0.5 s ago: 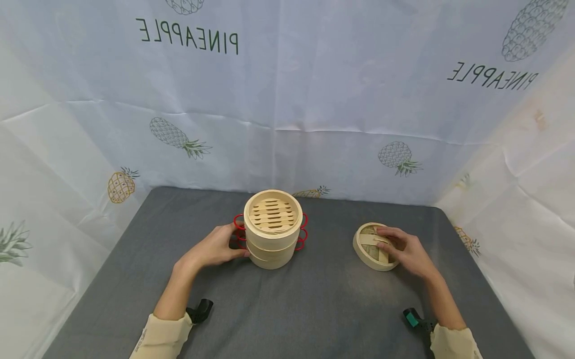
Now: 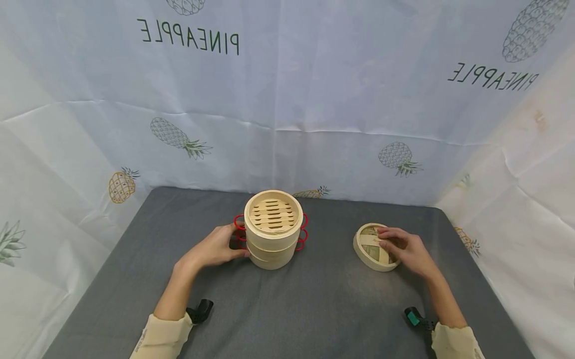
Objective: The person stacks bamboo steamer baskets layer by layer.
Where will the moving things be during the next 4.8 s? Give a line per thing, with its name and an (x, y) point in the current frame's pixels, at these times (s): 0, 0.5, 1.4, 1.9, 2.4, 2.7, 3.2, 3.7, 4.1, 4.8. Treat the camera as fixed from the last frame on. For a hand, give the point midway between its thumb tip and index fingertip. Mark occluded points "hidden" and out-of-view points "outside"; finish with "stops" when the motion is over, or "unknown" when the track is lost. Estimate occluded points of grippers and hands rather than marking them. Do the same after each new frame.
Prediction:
woven bamboo steamer lid: (377, 246) (377, 247) (377, 245) (375, 240) (372, 235) (370, 231) (365, 226) (361, 219) (355, 215) (345, 210)
right hand: (383, 243) (382, 243) (384, 242) (383, 236) (380, 231) (377, 228) (373, 222) (370, 214) (365, 209) (354, 205)

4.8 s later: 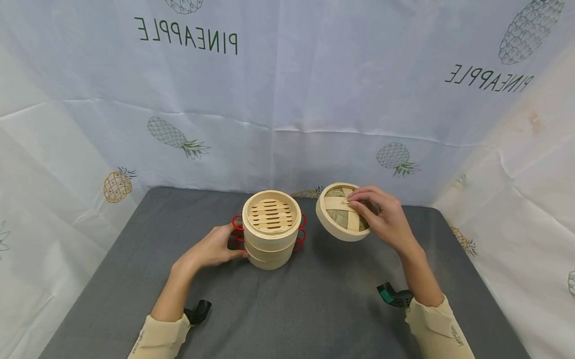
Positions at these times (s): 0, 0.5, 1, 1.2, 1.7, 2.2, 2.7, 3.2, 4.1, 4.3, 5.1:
woven bamboo steamer lid: (343, 210) (335, 207) (323, 203) (320, 203) (312, 203) (303, 204) (292, 205) (282, 207) (273, 209) stops
right hand: (352, 205) (342, 202) (329, 198) (325, 198) (317, 198) (308, 198) (296, 200) (285, 202) (274, 202) stops

